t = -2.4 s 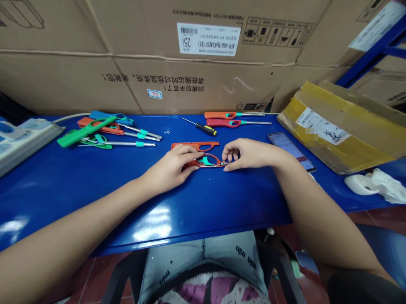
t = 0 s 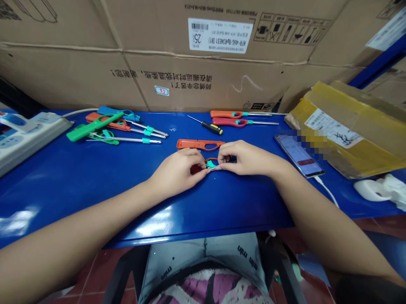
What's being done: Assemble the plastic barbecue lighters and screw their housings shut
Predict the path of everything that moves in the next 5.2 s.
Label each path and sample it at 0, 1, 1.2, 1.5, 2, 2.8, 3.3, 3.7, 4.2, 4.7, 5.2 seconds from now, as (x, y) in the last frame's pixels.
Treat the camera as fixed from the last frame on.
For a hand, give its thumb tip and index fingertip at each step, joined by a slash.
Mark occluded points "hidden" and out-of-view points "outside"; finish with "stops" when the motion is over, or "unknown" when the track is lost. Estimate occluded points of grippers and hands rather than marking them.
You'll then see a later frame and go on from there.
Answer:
left hand: (209, 170)/(206, 172) (205, 171)/(207, 173) (205, 170)/(207, 173) (207, 170)/(206, 173) (206, 170)/(207, 173) (207, 170)/(206, 169) (211, 169)/(205, 170) (210, 169)/(205, 170) (211, 171)/(206, 171) (203, 168)/(204, 171) (189, 166)/(190, 160)
right hand: (219, 167)/(225, 169) (223, 166)/(221, 167) (223, 166)/(220, 166) (222, 167)/(216, 165) (219, 167)/(219, 172) (216, 169)/(218, 171) (217, 170)/(218, 173) (218, 169)/(218, 174) (219, 169)/(218, 173) (218, 168)/(218, 172) (209, 171)/(205, 173)

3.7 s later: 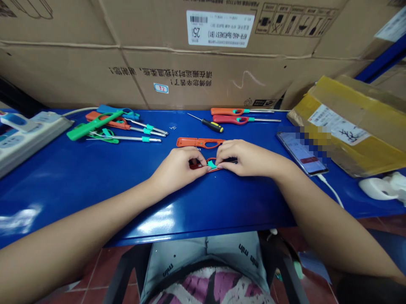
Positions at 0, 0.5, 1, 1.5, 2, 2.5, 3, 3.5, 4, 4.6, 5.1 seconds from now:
small clear lighter fuel tank: hidden hidden (192, 151) (192, 151) (187, 150) (188, 162) (190, 170) stops
left hand: (210, 168)/(206, 169) (211, 170)/(206, 169) (203, 167)/(204, 170) (189, 165)/(190, 159) (189, 154)/(189, 150) (191, 164)/(192, 163) (195, 173)/(194, 172) (195, 174)/(195, 173) (196, 175)/(196, 173) stops
right hand: (219, 167)/(218, 172) (220, 167)/(218, 172) (219, 167)/(218, 170) (209, 170)/(205, 171) stops

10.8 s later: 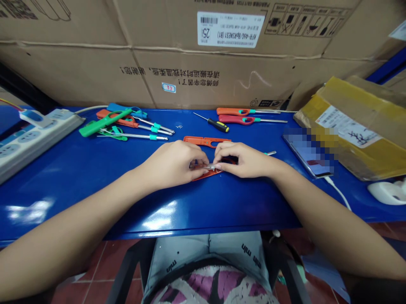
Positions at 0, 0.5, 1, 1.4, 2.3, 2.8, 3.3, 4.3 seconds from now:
small clear lighter fuel tank: (203, 167) (211, 171) (211, 170) (211, 170) (211, 171) (210, 171) (209, 171) (199, 164)
left hand: (209, 170)/(208, 168) (203, 181)/(207, 170) (202, 179)/(208, 171) (202, 182)/(209, 173) (211, 172)/(209, 169) (211, 173)/(210, 172) (211, 173)/(210, 171) (212, 165)/(213, 159)
right hand: (216, 167)/(216, 171) (223, 168)/(223, 172) (225, 166)/(226, 170) (224, 166)/(225, 170) (221, 168)/(220, 169) (222, 167)/(218, 158) (220, 162)/(216, 155) (235, 163)/(227, 161)

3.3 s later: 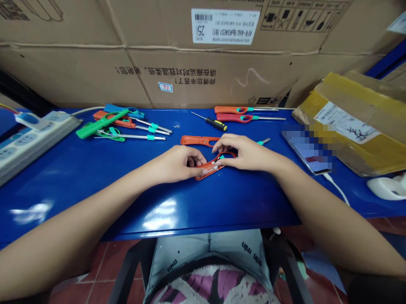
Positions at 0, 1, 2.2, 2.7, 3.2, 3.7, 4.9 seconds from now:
open orange lighter body with green trigger and metal nozzle: (223, 158) (217, 161) (213, 162) stops
small clear lighter fuel tank: (207, 171) (197, 163) (195, 163) (195, 164) (196, 163) (197, 163) (192, 168)
left hand: (209, 172)/(208, 170) (210, 165)/(211, 158) (212, 167)/(215, 158) (210, 167)/(214, 158) (211, 166)/(214, 158) (208, 164)/(215, 156) (204, 154)/(209, 146)
right hand: (217, 161)/(214, 154) (233, 162)/(225, 159) (217, 166)/(212, 161) (220, 166)/(212, 163) (221, 164)/(212, 162) (227, 165)/(222, 160) (219, 163)/(216, 156)

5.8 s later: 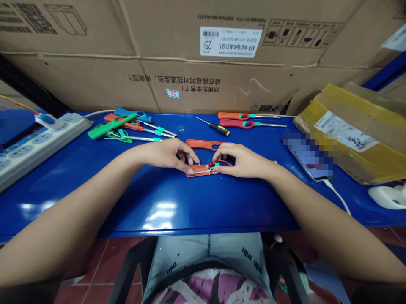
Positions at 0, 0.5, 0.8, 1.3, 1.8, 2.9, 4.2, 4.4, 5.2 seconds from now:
open orange lighter body with green trigger and metal nozzle: (218, 167) (222, 165) (228, 164) (227, 165) (227, 162) stops
small clear lighter fuel tank: (200, 171) (203, 172) (209, 169) (209, 169) (210, 168) (205, 165) hidden hidden hidden
left hand: (194, 173)/(200, 167) (198, 174)/(200, 170) (207, 170)/(205, 170) (205, 164)/(206, 167) (210, 168)/(205, 168) (211, 165)/(211, 160) (213, 168)/(222, 168) stops
right hand: (217, 169)/(213, 165) (214, 171)/(212, 167) (212, 172)/(212, 165) (209, 170)/(214, 170) (209, 169)/(212, 162) (228, 159)/(228, 155) (227, 165)/(227, 166) (229, 165)/(226, 167) (232, 146)/(230, 142)

